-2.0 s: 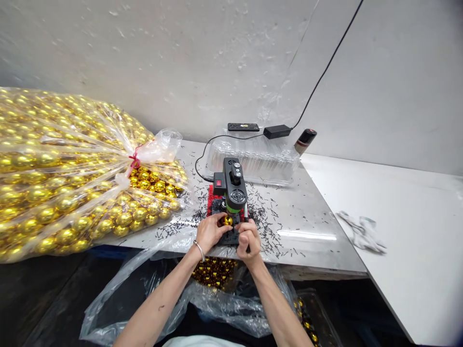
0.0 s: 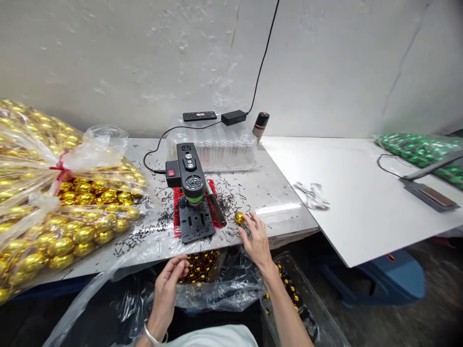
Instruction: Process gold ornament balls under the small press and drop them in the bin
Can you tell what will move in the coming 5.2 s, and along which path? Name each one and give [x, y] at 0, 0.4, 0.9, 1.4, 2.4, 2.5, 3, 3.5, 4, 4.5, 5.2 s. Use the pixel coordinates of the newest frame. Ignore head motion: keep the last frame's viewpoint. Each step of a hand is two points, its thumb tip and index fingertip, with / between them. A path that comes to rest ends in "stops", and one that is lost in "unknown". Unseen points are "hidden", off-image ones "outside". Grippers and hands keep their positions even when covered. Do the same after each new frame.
black press lever handle: [219, 213] [219, 213] [219, 213] [219, 213] [219, 213] [221, 219] [216, 232] [223, 218] [220, 224] stops
gold ornament ball: [239, 218] [242, 221] [211, 247] [197, 243] [196, 216] [197, 218] [196, 216] [192, 222] hidden hidden hidden
left hand: [187, 262]/[186, 257] [214, 258]/[212, 249] [205, 256]/[207, 244] [194, 242]/[201, 231] [198, 220]/[196, 211] [198, 220]/[196, 211] [198, 220]/[196, 211] [195, 229]/[192, 219] [167, 249]/[174, 235] [133, 197]/[129, 194] [120, 192]/[126, 191]
right hand: [241, 228]/[242, 214] [241, 219]/[238, 212] [216, 239]/[207, 237] [198, 239]/[192, 233] [212, 224]/[211, 208] [208, 220]/[204, 217] [208, 224]/[205, 230] [210, 205]/[209, 221] [209, 210]/[209, 226] stops

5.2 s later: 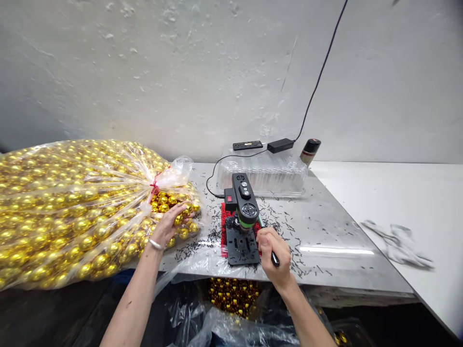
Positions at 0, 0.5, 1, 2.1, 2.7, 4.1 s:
gold ornament ball: [179, 220] [234, 241] [242, 240] [241, 240] [251, 322] hidden
gold ornament ball: hidden [228, 255] hidden hidden [227, 313] [242, 240]
left hand: [188, 207]/[190, 206] [236, 240]/[232, 234] [243, 243]/[240, 233] [243, 242]/[240, 232] [230, 301]/[232, 293] [246, 243]/[242, 234]
right hand: [263, 240]/[260, 253] [263, 239]/[260, 254] [264, 241]/[260, 254] [265, 242]/[261, 255] [265, 238]/[262, 255] [262, 252]/[255, 256]

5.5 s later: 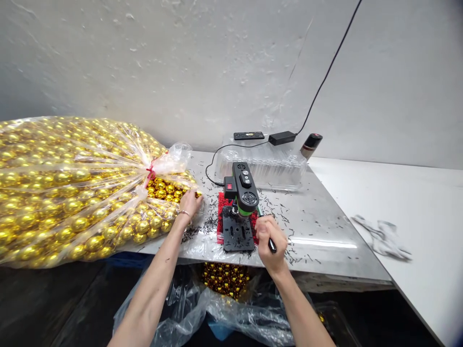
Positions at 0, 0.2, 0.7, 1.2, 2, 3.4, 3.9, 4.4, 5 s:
gold ornament ball: hidden [181, 207] [224, 226] [234, 227] [238, 227] hidden hidden hidden hidden
gold ornament ball: hidden hidden [216, 241] hidden hidden [222, 245] [234, 226] stops
left hand: [201, 196]/[199, 195] [188, 192]/[190, 193] [227, 227]/[227, 219] [238, 231]/[237, 222] [242, 230]/[239, 224] [227, 247]/[226, 238] [238, 229]/[236, 221] stops
right hand: [261, 226]/[258, 240] [261, 227]/[258, 241] [264, 222]/[261, 238] [263, 224]/[260, 238] [259, 238]/[252, 243] [263, 225]/[260, 240] [262, 228]/[258, 240] [259, 235]/[254, 242] [265, 226]/[260, 239]

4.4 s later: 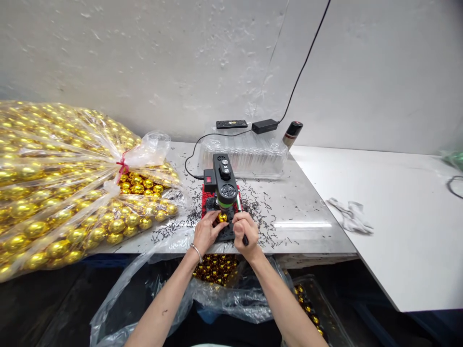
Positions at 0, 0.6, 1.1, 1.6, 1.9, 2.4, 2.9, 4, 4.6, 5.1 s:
black press lever handle: [244, 236] [251, 228] [249, 229] [249, 231] [248, 232] [248, 232] [248, 232] [253, 224] [252, 227] [252, 229]
gold ornament ball: hidden hidden hidden hidden hidden hidden [198, 214] [211, 217] [219, 218] [222, 218]
gold ornament ball: hidden hidden hidden hidden hidden hidden [188, 229] [203, 233] hidden hidden
left hand: [225, 221]/[222, 212] [224, 222]/[221, 213] [185, 222]/[189, 214] [182, 189]/[178, 184] [183, 189]/[179, 188] [173, 182]/[175, 180] [194, 212]/[200, 208] [213, 216]/[210, 212] [223, 221]/[220, 212] [227, 223]/[223, 213]
right hand: [239, 224]/[234, 232] [244, 215]/[239, 228] [242, 215]/[237, 229] [241, 216]/[236, 230] [241, 216]/[236, 230] [241, 218]/[236, 231] [241, 218]/[236, 231] [243, 207]/[241, 224] [242, 211]/[238, 226] [243, 215]/[239, 229]

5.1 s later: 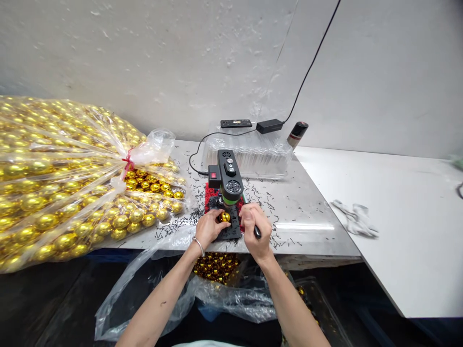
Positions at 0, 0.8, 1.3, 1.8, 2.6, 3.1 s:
black press lever handle: [255, 228] [250, 235] [253, 229] [253, 230] [253, 232] [247, 235]
gold ornament ball: [225, 217] [224, 217] [222, 279] hidden hidden hidden
gold ornament ball: hidden hidden [206, 298] [213, 220] [226, 216] [225, 217]
left hand: [229, 222]/[226, 212] [229, 221]/[226, 212] [216, 268]/[218, 281] [215, 217]/[214, 213] [228, 220]/[226, 211] [228, 220]/[225, 212]
right hand: [247, 214]/[242, 228] [245, 220]/[240, 231] [246, 214]/[242, 228] [245, 215]/[241, 229] [245, 218]/[240, 230] [243, 226]/[236, 232]

